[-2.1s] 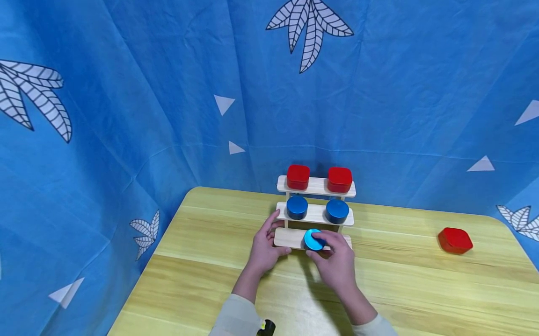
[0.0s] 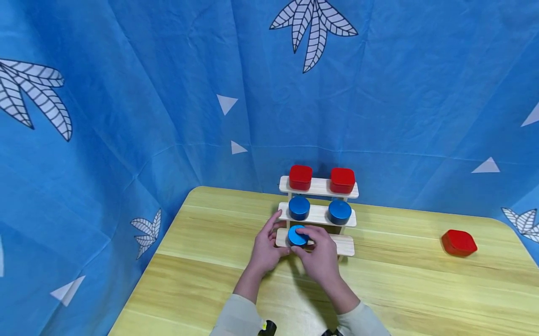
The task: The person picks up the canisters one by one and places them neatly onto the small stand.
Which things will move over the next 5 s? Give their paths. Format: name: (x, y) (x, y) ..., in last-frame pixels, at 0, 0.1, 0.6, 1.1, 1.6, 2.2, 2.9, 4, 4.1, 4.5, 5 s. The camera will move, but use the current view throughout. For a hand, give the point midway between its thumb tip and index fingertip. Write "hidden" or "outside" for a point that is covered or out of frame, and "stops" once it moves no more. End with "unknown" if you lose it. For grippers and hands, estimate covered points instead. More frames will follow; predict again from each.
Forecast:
right hand: (295, 237) (295, 237) (293, 237) (294, 238) (300, 240) (307, 241) (316, 241) (326, 242) (327, 242) (330, 242) (335, 241)

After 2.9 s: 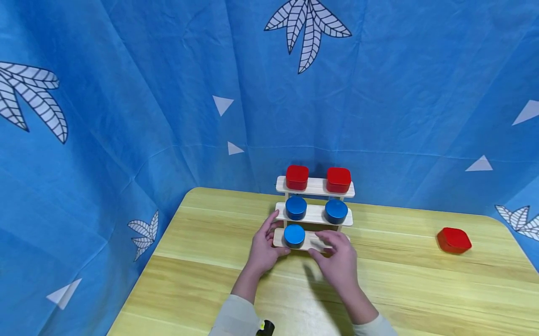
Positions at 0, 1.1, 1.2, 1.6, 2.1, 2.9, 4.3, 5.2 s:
right hand: (313, 240) (323, 241) (324, 241) (328, 241) (332, 240) (339, 240) (352, 239) (368, 240)

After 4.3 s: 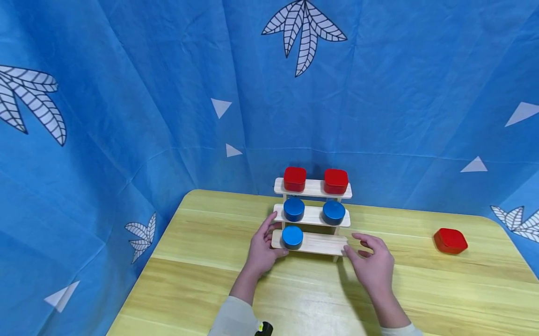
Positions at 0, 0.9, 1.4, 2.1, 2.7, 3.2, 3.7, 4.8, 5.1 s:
right hand: (350, 240) (365, 241) (374, 242) (383, 244) (391, 246) (399, 246) (409, 248) (432, 252) (440, 254)

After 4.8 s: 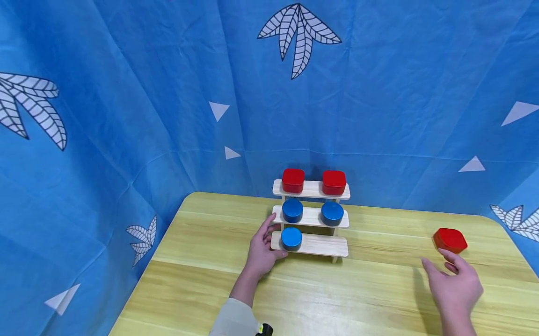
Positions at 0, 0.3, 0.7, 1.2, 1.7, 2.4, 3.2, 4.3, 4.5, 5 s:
right hand: (431, 252) (439, 254) (448, 256) (458, 257) (460, 255) (461, 251) (460, 246) (457, 241) stops

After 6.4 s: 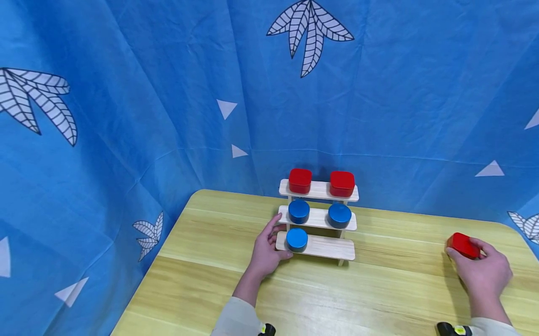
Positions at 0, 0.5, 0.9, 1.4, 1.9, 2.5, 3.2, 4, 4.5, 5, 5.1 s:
square red canister: (463, 247) (464, 248) (462, 249) (462, 249) (458, 244) (451, 241) (439, 241) (429, 243) (424, 245) (419, 246) (418, 246)
right hand: (461, 243) (462, 243) (461, 243) (460, 242) (456, 238) (450, 235) (437, 236) (428, 238) (422, 242) (416, 243) (416, 242)

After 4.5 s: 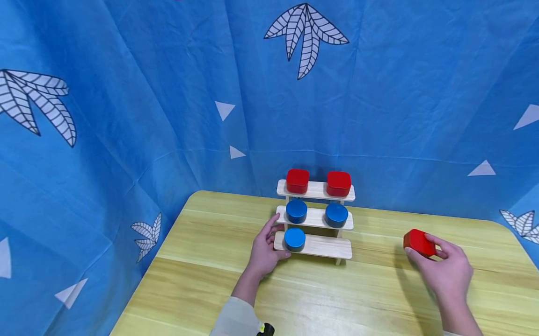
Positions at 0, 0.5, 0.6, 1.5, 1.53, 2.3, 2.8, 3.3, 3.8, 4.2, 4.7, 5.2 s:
square red canister: (419, 244) (414, 245) (413, 244) (406, 248) (405, 248) (400, 247) (394, 248) (386, 249) (375, 249) (369, 250) (359, 250) (350, 249)
right hand: (418, 240) (412, 241) (411, 241) (404, 245) (404, 245) (397, 245) (391, 244) (383, 245) (372, 247) (366, 248) (357, 248) (348, 246)

